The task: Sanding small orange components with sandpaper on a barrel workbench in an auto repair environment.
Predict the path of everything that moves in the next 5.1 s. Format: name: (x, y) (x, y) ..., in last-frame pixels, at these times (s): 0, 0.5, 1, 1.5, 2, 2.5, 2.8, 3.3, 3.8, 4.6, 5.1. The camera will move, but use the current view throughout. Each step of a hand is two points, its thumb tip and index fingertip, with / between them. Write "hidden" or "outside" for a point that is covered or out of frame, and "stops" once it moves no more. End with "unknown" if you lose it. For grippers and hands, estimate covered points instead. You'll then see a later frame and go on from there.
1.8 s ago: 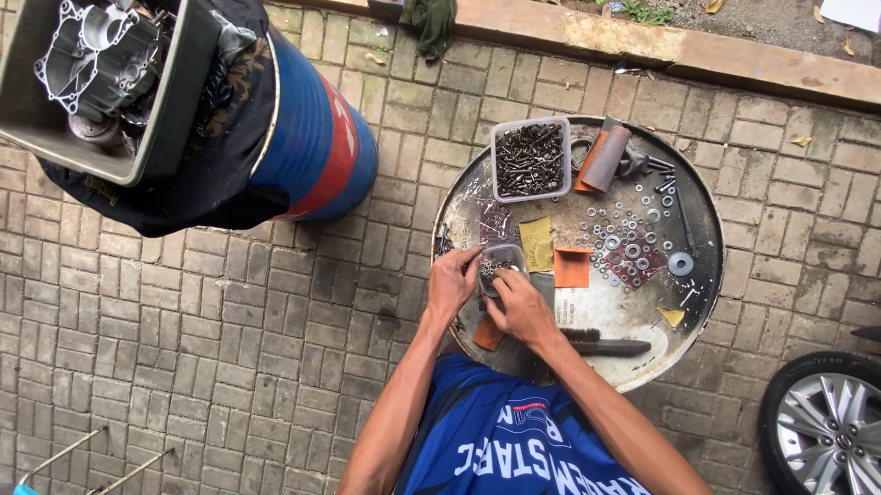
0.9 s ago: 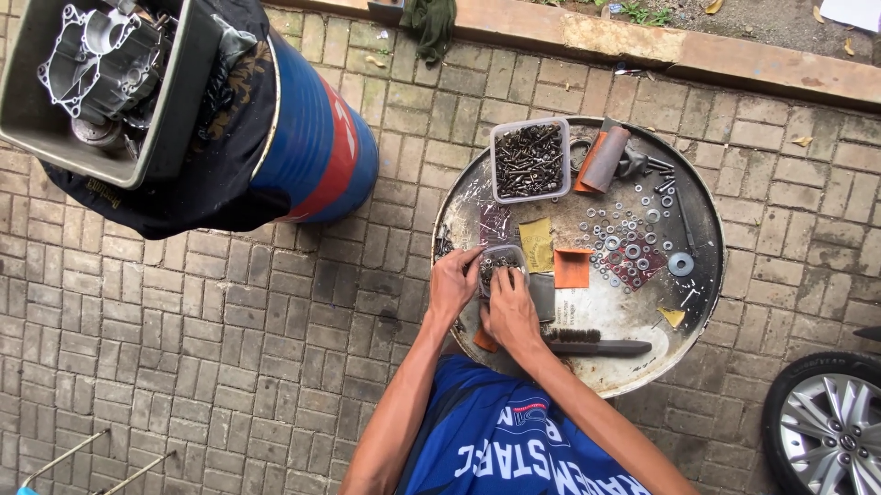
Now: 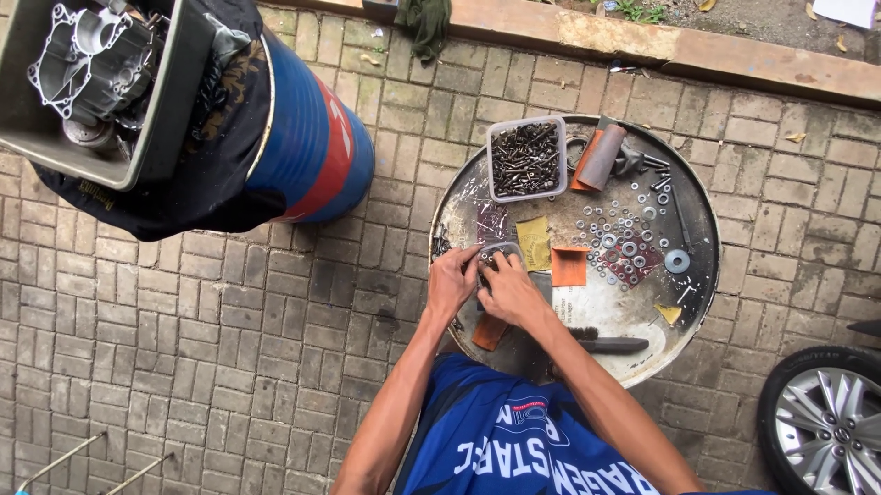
left hand: (479, 258)/(481, 251) (479, 258)/(482, 251) (479, 260)/(482, 253) (473, 244)/(475, 237) (474, 256)/(476, 251) (477, 263)/(477, 259) (462, 262)/(460, 261) (479, 257)/(477, 256) (483, 267)/(477, 254) (485, 257)/(485, 251) (497, 252)/(494, 249)
right hand: (485, 294)/(483, 272) (487, 268)/(484, 267) (490, 264)/(492, 274) (490, 264)/(491, 256) (497, 264)/(501, 250) (512, 271)/(515, 257) (530, 269)/(533, 260) (492, 264)/(497, 253) (509, 258)/(513, 257) (505, 244)/(509, 240) (513, 241)/(513, 237)

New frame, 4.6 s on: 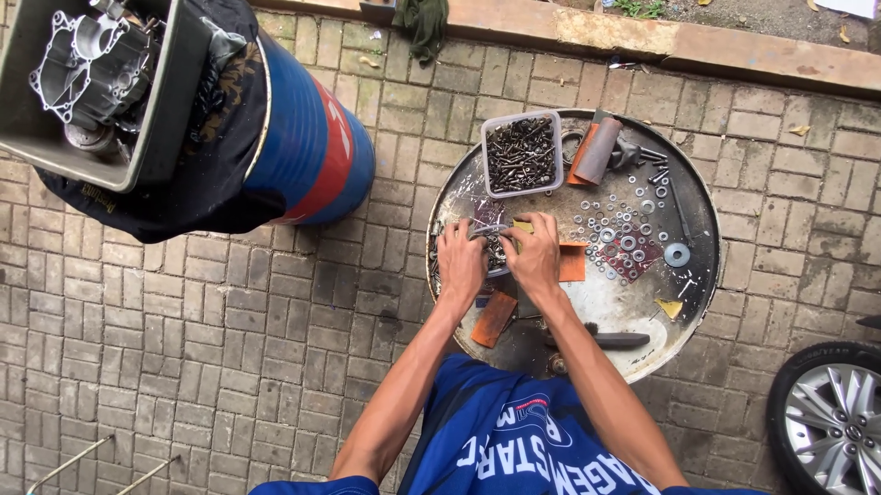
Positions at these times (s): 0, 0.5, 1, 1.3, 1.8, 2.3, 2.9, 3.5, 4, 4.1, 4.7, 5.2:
worn folded orange sandpaper: (493, 319) (493, 319) (493, 319) (493, 319) (493, 319) (493, 319) (493, 319) (493, 319) (487, 325) (486, 325) (535, 321) (587, 324)
small metal washer: hidden hidden hidden hidden (479, 262) (480, 283) (457, 290) hidden hidden hidden hidden (549, 340)
left hand: (483, 254)/(482, 247) (495, 248)/(492, 245) (465, 252)/(459, 250) (469, 252)/(465, 250) (476, 260)/(472, 260) (479, 283)/(478, 283) (457, 286)/(456, 287) (505, 292)/(501, 294) (488, 292)/(485, 294) (482, 297)/(482, 296) (502, 315)/(503, 314) (547, 341)/(544, 341)
right hand: (503, 239)/(506, 236) (510, 236)/(510, 232) (504, 258)/(497, 252) (491, 254)/(491, 245) (490, 260)/(496, 250) (517, 282)/(519, 279) (555, 280)/(554, 242) (540, 289)/(552, 247) (508, 323)/(495, 307) (511, 316)/(499, 309) (541, 331)/(550, 326) (609, 331)/(602, 303)

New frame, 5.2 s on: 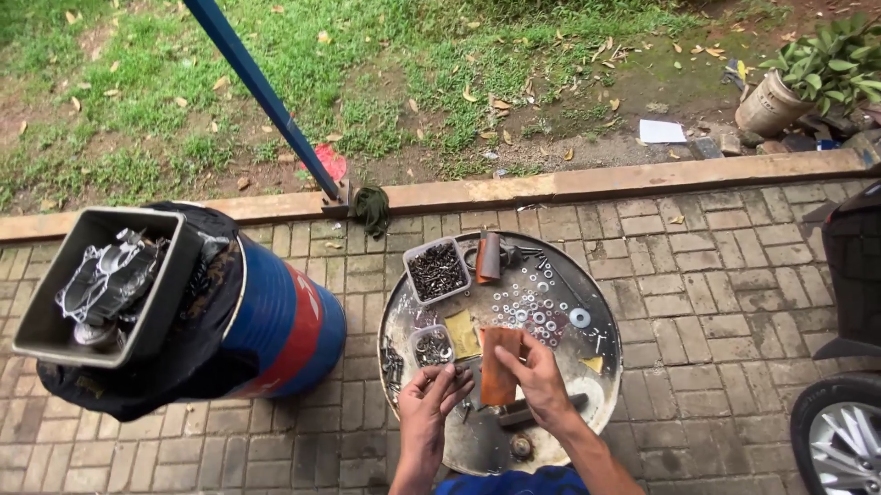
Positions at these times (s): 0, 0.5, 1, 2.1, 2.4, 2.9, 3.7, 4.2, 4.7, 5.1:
worn folded orange sandpaper: (500, 366) (546, 351) (549, 340) (556, 351) (550, 354) (553, 339) (562, 324) (563, 335) (552, 334) (560, 336)
small metal washer: (453, 368) (513, 372) (514, 367) (520, 380) (508, 378) (510, 370) (518, 353) (519, 358) (527, 365) (528, 369)
left hand: (450, 368)/(451, 371) (505, 373)/(506, 368) (514, 367)/(511, 364) (522, 378)/(520, 375) (504, 375)/(516, 378) (504, 364)/(518, 352) (523, 363)/(511, 344) (521, 359)/(523, 355) (523, 362)/(532, 367) (527, 365)/(533, 375)
right hand: (497, 352)/(494, 339) (539, 358)/(530, 349) (543, 366)/(528, 388) (545, 385)/(533, 400) (543, 397)/(530, 412) (544, 374)/(530, 390) (553, 327)/(543, 322) (553, 337)/(543, 332) (554, 343)/(540, 344) (560, 358)/(542, 384)

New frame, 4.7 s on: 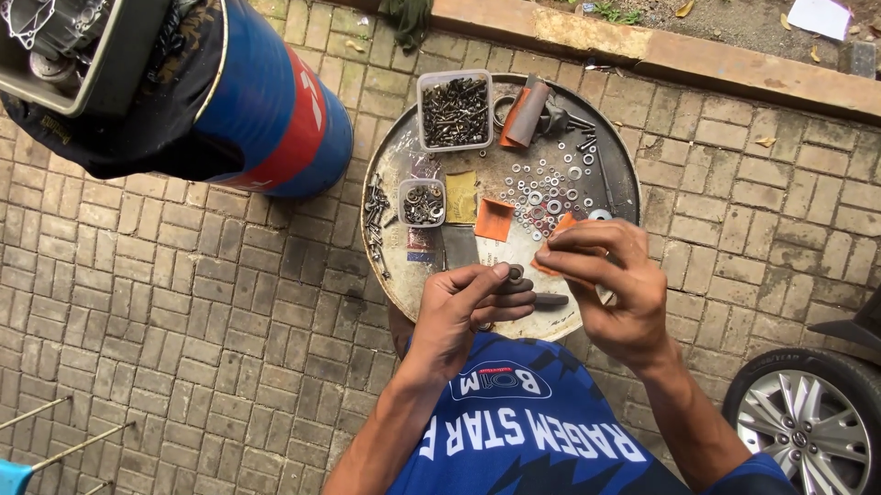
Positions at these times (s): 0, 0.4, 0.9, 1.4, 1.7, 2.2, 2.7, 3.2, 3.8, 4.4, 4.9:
worn folded orange sandpaper: (560, 245) (571, 250) (575, 254) (575, 254) (591, 240) (580, 237) (574, 235) (571, 241) (572, 249) (589, 230) (587, 223)
right hand: (559, 261)/(539, 258) (557, 284)/(521, 305) (541, 294)/(524, 312) (549, 293)/(525, 314) (590, 233)/(573, 238) (550, 269)/(523, 273) (558, 275)/(519, 277) (553, 285)/(517, 286) (548, 298)/(513, 307) (571, 276)/(533, 281) (569, 262)/(531, 273)

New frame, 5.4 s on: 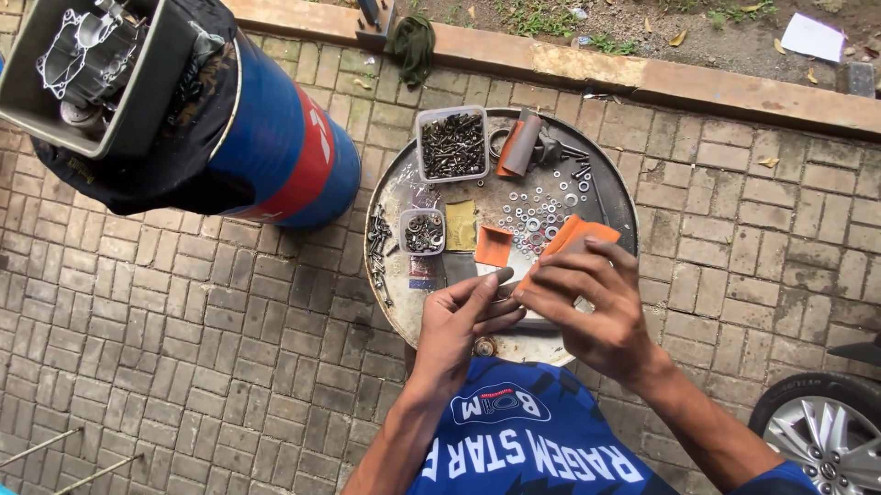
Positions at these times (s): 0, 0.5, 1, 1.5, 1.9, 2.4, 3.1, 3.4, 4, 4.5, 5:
worn folded orange sandpaper: (570, 252) (556, 260) (548, 267) (545, 267) (555, 256) (554, 253) (557, 249) (565, 248) (548, 263) (540, 266) (548, 260)
left hand: (499, 277)/(512, 275) (488, 282)/(508, 267) (499, 288)/(504, 272) (485, 279)/(506, 269) (491, 289)/(500, 270) (495, 282)/(506, 263) (484, 273)/(505, 250) (482, 276)/(502, 248) (482, 274)/(505, 253) (491, 283)/(509, 268) (489, 275)/(512, 263)
right hand: (560, 289)/(518, 302) (545, 298)/(509, 307) (533, 307)/(503, 314) (535, 304)/(501, 311) (539, 294)/(509, 300) (536, 290)/(506, 299) (525, 291)/(510, 285) (540, 285)/(516, 278) (532, 293)/(501, 308) (528, 300)/(498, 318) (508, 308)/(502, 307)

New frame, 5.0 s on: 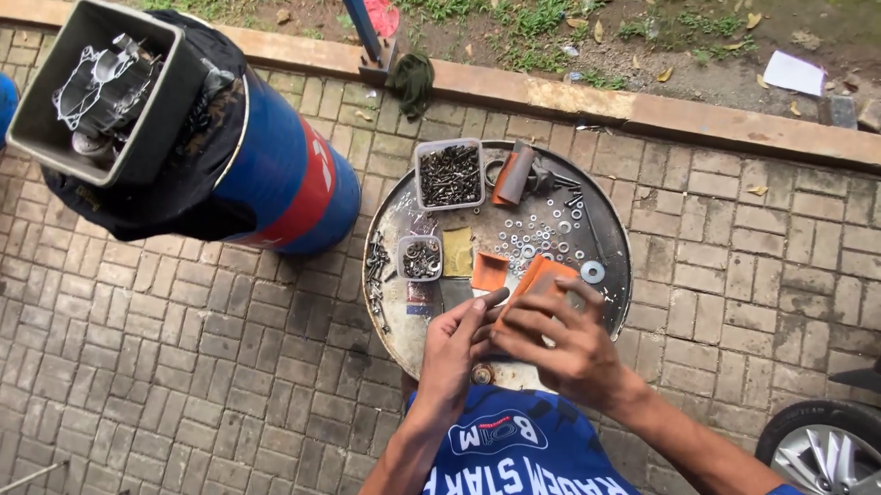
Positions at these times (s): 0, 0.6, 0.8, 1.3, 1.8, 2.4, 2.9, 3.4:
worn folded orange sandpaper: (540, 289) (542, 281) (535, 284) (536, 283) (541, 280) (528, 288) (569, 277) (552, 339)
small metal washer: (489, 311) (478, 311) (476, 309) (475, 306) (472, 304) (475, 297) (494, 284) (542, 252)
left hand: (483, 302)/(506, 291) (466, 298)/(498, 289) (464, 295)/(496, 287) (463, 298)/(494, 285) (459, 294)/(492, 287) (468, 280)/(502, 278) (494, 284)/(493, 274) (549, 265)/(548, 258)
right hand: (501, 335)/(495, 334) (520, 317)/(495, 316) (513, 333)/(494, 325) (510, 326)/(494, 317) (513, 325)/(495, 314) (493, 333)/(484, 330) (560, 277)/(549, 267) (543, 332)/(531, 325)

